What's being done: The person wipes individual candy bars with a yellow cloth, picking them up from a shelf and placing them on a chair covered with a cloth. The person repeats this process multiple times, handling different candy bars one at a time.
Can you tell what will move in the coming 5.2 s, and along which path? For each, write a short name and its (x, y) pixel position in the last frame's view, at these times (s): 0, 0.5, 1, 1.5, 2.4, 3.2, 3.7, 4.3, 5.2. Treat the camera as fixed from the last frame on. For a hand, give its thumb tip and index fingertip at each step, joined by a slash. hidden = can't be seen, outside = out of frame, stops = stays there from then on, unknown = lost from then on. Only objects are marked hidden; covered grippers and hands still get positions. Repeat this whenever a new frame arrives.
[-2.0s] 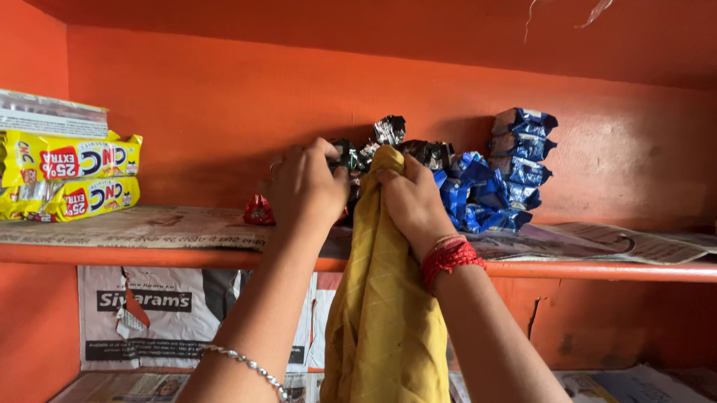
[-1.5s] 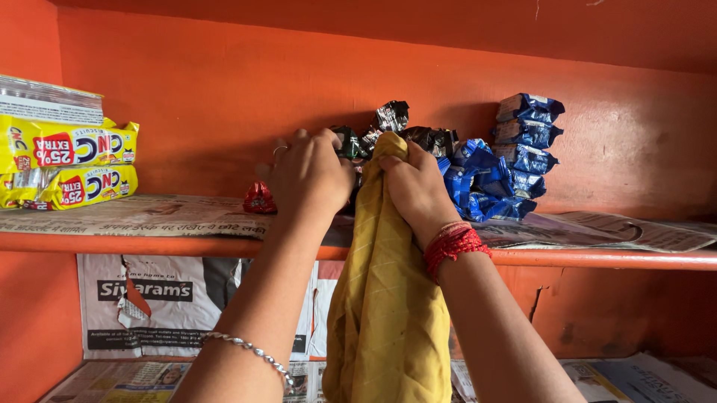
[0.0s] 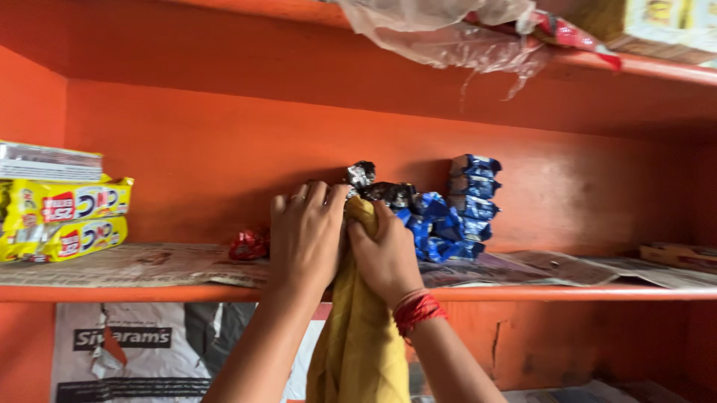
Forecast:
yellow cloth: (358, 313) (479, 361) outside outside outside outside outside outside outside
left hand: (335, 213)/(340, 190) (454, 290)/(460, 246) outside outside outside outside outside outside outside
right hand: (354, 223)/(364, 210) (462, 283)/(462, 266) outside outside outside outside outside outside outside

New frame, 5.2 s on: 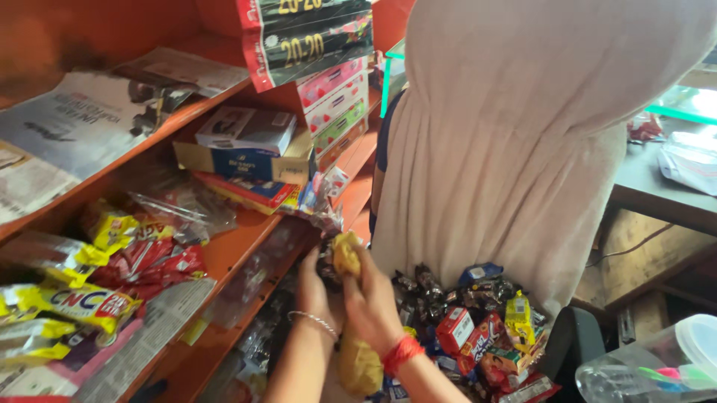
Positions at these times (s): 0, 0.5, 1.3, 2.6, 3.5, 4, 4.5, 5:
yellow cloth: (356, 325) (341, 343) (350, 340) (316, 283) outside hidden hidden hidden
dark brown foil snack packet: (328, 263) (330, 277) (340, 256) (297, 256) outside hidden hidden hidden
left hand: (315, 249)/(337, 243) (319, 251)/(334, 244) (326, 251)/(336, 241) (277, 244)/(293, 237) outside unknown
right hand: (347, 274)/(347, 246) (334, 274)/(334, 242) (354, 303)/(350, 264) (312, 281)/(311, 246) outside unknown

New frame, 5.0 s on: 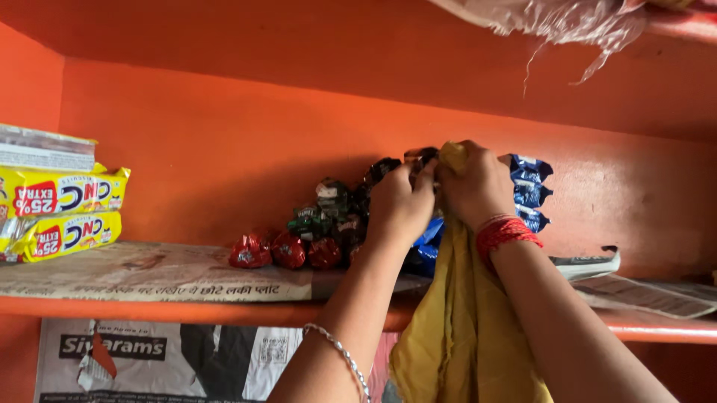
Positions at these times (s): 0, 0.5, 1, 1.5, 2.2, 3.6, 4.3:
yellow cloth: (465, 302) (459, 321) (455, 340) (455, 350) (469, 348) (492, 359) (531, 338)
dark brown foil snack packet: (420, 162) (417, 183) (421, 187) (426, 187) (439, 185) stops
blue and white snack packet: (529, 219) (529, 219) (529, 219) (529, 219) (529, 219) (543, 273) (578, 271)
left hand: (431, 165)/(425, 174) (421, 195)/(418, 189) (414, 225)/(420, 206) (416, 230)/(423, 207) (479, 259)/(463, 239) (497, 263)/(485, 250) (513, 266)/(504, 257)
right hand: (437, 165)/(454, 146) (430, 198)/(436, 183) (440, 224)/(440, 192) (442, 227)/(450, 193) (469, 212)/(471, 215) (534, 270)/(543, 258) (534, 262)/(527, 250)

